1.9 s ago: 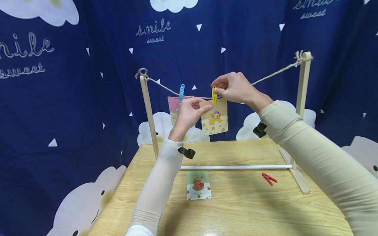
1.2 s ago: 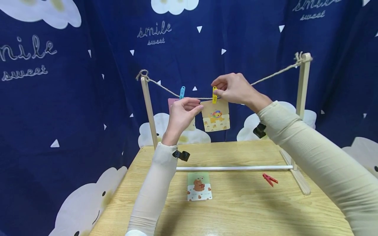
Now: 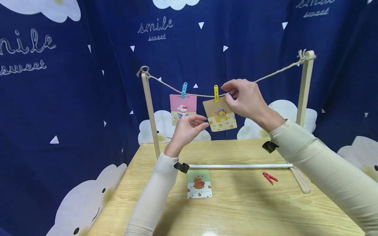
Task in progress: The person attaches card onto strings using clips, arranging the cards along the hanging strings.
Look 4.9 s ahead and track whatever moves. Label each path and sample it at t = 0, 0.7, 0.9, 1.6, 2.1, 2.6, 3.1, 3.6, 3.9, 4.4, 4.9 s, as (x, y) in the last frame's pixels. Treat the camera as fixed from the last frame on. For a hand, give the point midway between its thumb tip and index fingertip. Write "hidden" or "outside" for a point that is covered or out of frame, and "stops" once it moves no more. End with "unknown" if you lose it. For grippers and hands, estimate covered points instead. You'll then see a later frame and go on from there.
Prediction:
left hand: (209, 122) (207, 137) (206, 143) (200, 161) (198, 168) (197, 172) (198, 174) (199, 177) stops
right hand: (226, 92) (237, 119) (241, 128) (257, 154) (262, 163) (265, 169) (268, 173) (270, 175) (271, 174) (272, 177) (273, 180)

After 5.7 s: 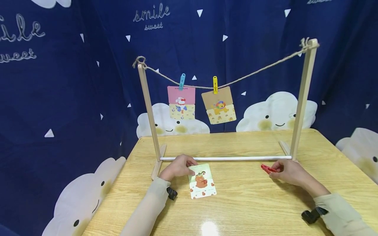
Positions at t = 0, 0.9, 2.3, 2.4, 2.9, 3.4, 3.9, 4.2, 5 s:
green bear card: (202, 181) (203, 180) (207, 177) (208, 176) (209, 171) (208, 166) (208, 163) (207, 158) (208, 156)
red clothespin: (269, 169) (269, 169) (268, 163) (268, 163) (268, 161) stops
left hand: (198, 169) (200, 168) (203, 162) (204, 162) (204, 159) (204, 156) (204, 154) (203, 150) (204, 149)
right hand: (272, 173) (272, 172) (272, 163) (272, 163) (272, 161) stops

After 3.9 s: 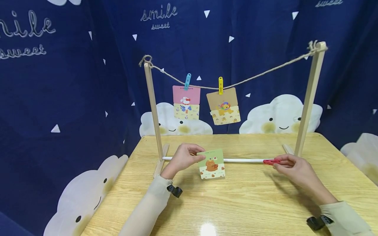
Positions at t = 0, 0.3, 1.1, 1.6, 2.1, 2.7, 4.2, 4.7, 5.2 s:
green bear card: (211, 164) (210, 159) (211, 157) (212, 156) (213, 156) (213, 155) (232, 140) (244, 131) (254, 122)
red clothespin: (271, 162) (271, 162) (272, 162) (272, 161) (271, 161) (268, 161) (278, 132) (280, 107) (275, 85)
left hand: (207, 155) (206, 151) (207, 149) (208, 149) (207, 148) (208, 147) (226, 131) (237, 122) (246, 112)
right hand: (275, 161) (275, 161) (276, 161) (276, 160) (274, 160) (271, 159) (282, 130) (285, 104) (280, 80)

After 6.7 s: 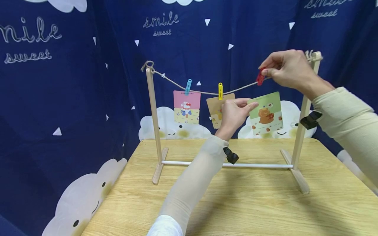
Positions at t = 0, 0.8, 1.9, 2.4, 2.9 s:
green bear card: (266, 113) (265, 107) (265, 105) (264, 104) (262, 103)
left hand: (258, 103) (255, 97) (256, 97) (251, 99) (247, 103)
right hand: (264, 70) (263, 74) (261, 76) stops

